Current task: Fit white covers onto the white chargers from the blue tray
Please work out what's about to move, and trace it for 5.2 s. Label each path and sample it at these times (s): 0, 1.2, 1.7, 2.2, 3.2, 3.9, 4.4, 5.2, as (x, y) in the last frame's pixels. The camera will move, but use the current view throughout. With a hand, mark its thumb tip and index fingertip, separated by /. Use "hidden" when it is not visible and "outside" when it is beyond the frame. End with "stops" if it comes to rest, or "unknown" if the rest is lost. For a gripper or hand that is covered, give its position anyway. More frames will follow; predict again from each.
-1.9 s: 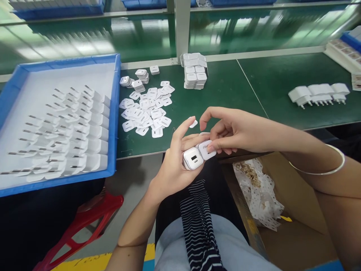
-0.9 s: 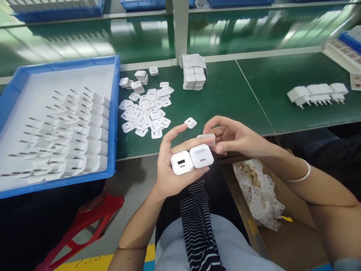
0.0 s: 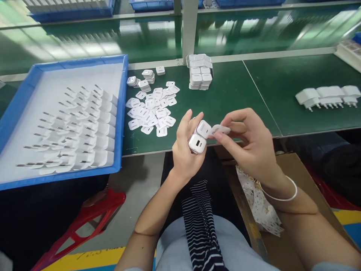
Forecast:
white charger: (204, 129) (204, 125) (204, 124) (204, 123) (204, 125) (204, 126) (197, 132) (196, 149)
white charger: (197, 144) (198, 142) (199, 141) (199, 139) (200, 140) (199, 141) (185, 144) (178, 164)
white square cover: (220, 130) (200, 140) (200, 139) (200, 138) (200, 139) (199, 140) (185, 144) (178, 164)
left hand: (215, 143)/(191, 113) (218, 141)/(192, 109) (219, 139)/(192, 108) (219, 142)/(193, 108) (217, 143)/(189, 110) (213, 140)/(187, 107) (211, 147)/(172, 109) (202, 181)/(187, 126)
right hand: (215, 136)/(220, 130) (203, 138)/(206, 133) (199, 137)/(204, 133) (199, 134)/(204, 132) (194, 137)/(213, 124) (196, 139)/(209, 124) (205, 124)/(210, 114) (201, 139)/(180, 145)

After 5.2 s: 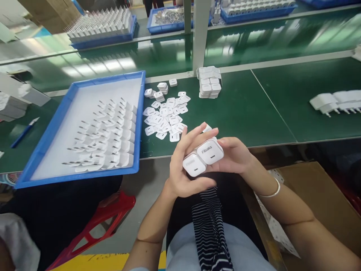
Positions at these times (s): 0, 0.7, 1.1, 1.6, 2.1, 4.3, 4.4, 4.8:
white charger: (210, 151) (173, 104) (106, 77) (70, 111) (92, 97) hidden hidden hidden
white charger: (193, 165) (162, 116) (106, 87) (81, 116) (100, 102) hidden hidden hidden
left hand: (216, 180)/(203, 131) (192, 188)/(163, 151) (221, 180)/(217, 168) (220, 178)/(211, 160) (33, 171)/(72, 159) unknown
right hand: (214, 143)/(194, 148) (166, 109)/(160, 105) (107, 93)/(100, 79) (78, 120)/(72, 113) (95, 107)/(92, 98) (87, 106)/(73, 95) (93, 97)/(77, 86) (326, 66)/(326, 53)

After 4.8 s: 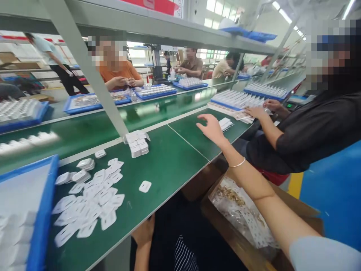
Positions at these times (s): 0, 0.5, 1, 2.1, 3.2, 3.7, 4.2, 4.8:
white charger: hidden (208, 132) (180, 207) outside outside outside outside (111, 268)
white charger: hidden (213, 130) (184, 191) outside (122, 267) (122, 257) (124, 249) (130, 240)
right hand: (198, 124)/(195, 118) (206, 133)/(212, 128) (175, 218)/(189, 186) outside (120, 212)/(107, 209) (128, 219)/(122, 205) (122, 223)/(112, 211) (134, 217)/(131, 204)

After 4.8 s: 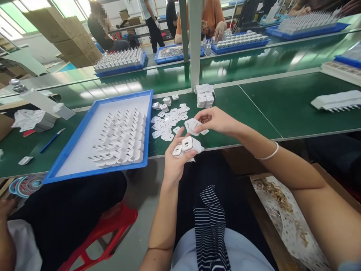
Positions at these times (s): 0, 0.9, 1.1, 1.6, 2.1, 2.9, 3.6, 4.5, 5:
white charger: (178, 151) (202, 162) (207, 165) (215, 170) (219, 171) (210, 169) (210, 174) (213, 179) (209, 175)
white charger: (190, 144) (214, 151) (219, 153) (226, 158) (230, 160) (224, 160) (228, 168) stops
white square cover: (193, 126) (240, 136) (235, 150) (234, 158) (236, 159) (225, 160) (227, 167) stops
white square cover: hidden (206, 136) (212, 138) (221, 140) (225, 141) (221, 145) (222, 149) stops
white square cover: hidden (201, 139) (206, 140) (215, 142) (220, 143) (214, 146) (215, 150) (217, 155) (215, 151)
left hand: (198, 152)/(190, 141) (222, 157)/(212, 146) (225, 159)/(218, 148) (232, 161)/(228, 152) (234, 162)/(231, 153) (236, 167)/(227, 155) (234, 174)/(229, 162) (227, 171)/(231, 161) (234, 175)/(228, 161)
right hand: (194, 134)/(193, 126) (235, 139)/(235, 132) (231, 157)/(233, 153) (232, 160)/(234, 153) (233, 158)/(234, 153) (224, 161)/(225, 142) (228, 153)/(231, 153) (222, 168)/(225, 152) (231, 156)/(227, 146)

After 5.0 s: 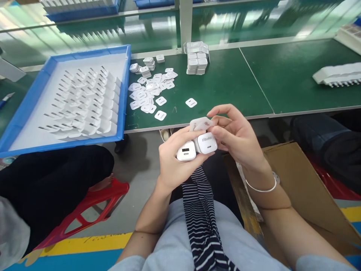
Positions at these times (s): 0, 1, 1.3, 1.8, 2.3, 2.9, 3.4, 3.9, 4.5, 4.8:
white charger: (186, 151) (184, 146) (189, 147) (178, 144) (190, 149) (192, 150) (196, 150) (197, 151) (197, 154) (195, 153)
white charger: (206, 143) (201, 138) (202, 141) (192, 136) hidden hidden (197, 138) (197, 138) (199, 142) (199, 140)
white square cover: (207, 142) (202, 137) (198, 136) (192, 135) hidden hidden hidden hidden hidden hidden
white square cover: (204, 123) (218, 113) (203, 134) (206, 127) (191, 147) (191, 149) (195, 150) (196, 151) stops
white square cover: (196, 125) (196, 119) (192, 122) (187, 128) hidden hidden hidden hidden hidden hidden
left hand: (213, 151)/(208, 135) (209, 149)/(200, 126) (211, 148)/(201, 127) (199, 144)/(184, 123) (214, 151)/(186, 119) (215, 155)/(188, 119) (214, 155)/(187, 120) (211, 150)/(189, 122) (217, 159)/(190, 129) unknown
right hand: (211, 129)/(210, 119) (222, 113)/(220, 102) (204, 129)/(199, 126) (208, 126)/(204, 120) (194, 144)/(185, 144) (194, 146)/(185, 145) (196, 147)/(191, 144) (199, 144)/(203, 136) (201, 147)/(204, 144) (212, 157)/(212, 146)

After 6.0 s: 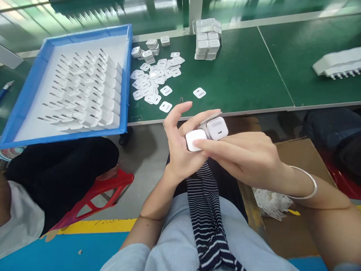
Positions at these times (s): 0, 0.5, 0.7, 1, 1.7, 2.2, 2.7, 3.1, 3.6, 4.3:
white charger: (196, 140) (189, 139) (191, 141) (189, 141) hidden hidden (191, 107) (191, 107) (196, 103) (186, 104)
white charger: (217, 129) (209, 132) (210, 134) (205, 130) (203, 82) (199, 75) (194, 78) (196, 77) (225, 70) (218, 78)
white square cover: (217, 128) (209, 132) (210, 133) (205, 129) (203, 80) (199, 73) (194, 78) (200, 78) (233, 69) (225, 76)
white square cover: (196, 140) (189, 138) (191, 140) (189, 140) hidden hidden hidden hidden hidden (188, 96)
white square cover: (212, 117) (204, 120) (200, 125) (197, 130) (192, 143) stops
left hand: (225, 146)/(194, 109) (223, 149)/(194, 111) (219, 146)/(201, 114) (216, 142)/(199, 111) (207, 94)/(208, 65) (201, 79)/(200, 60) (184, 71)/(190, 70) (173, 83)/(179, 79) (205, 104)/(199, 86) (194, 109)/(183, 87)
right hand: (217, 150)/(196, 146) (221, 123)/(214, 111) (212, 127)/(200, 123) (205, 140)/(210, 115) (199, 87)/(204, 76) (197, 85)/(196, 67) (193, 87)/(193, 70) (197, 86)/(201, 69) (224, 78)/(235, 63) (217, 91)/(228, 65)

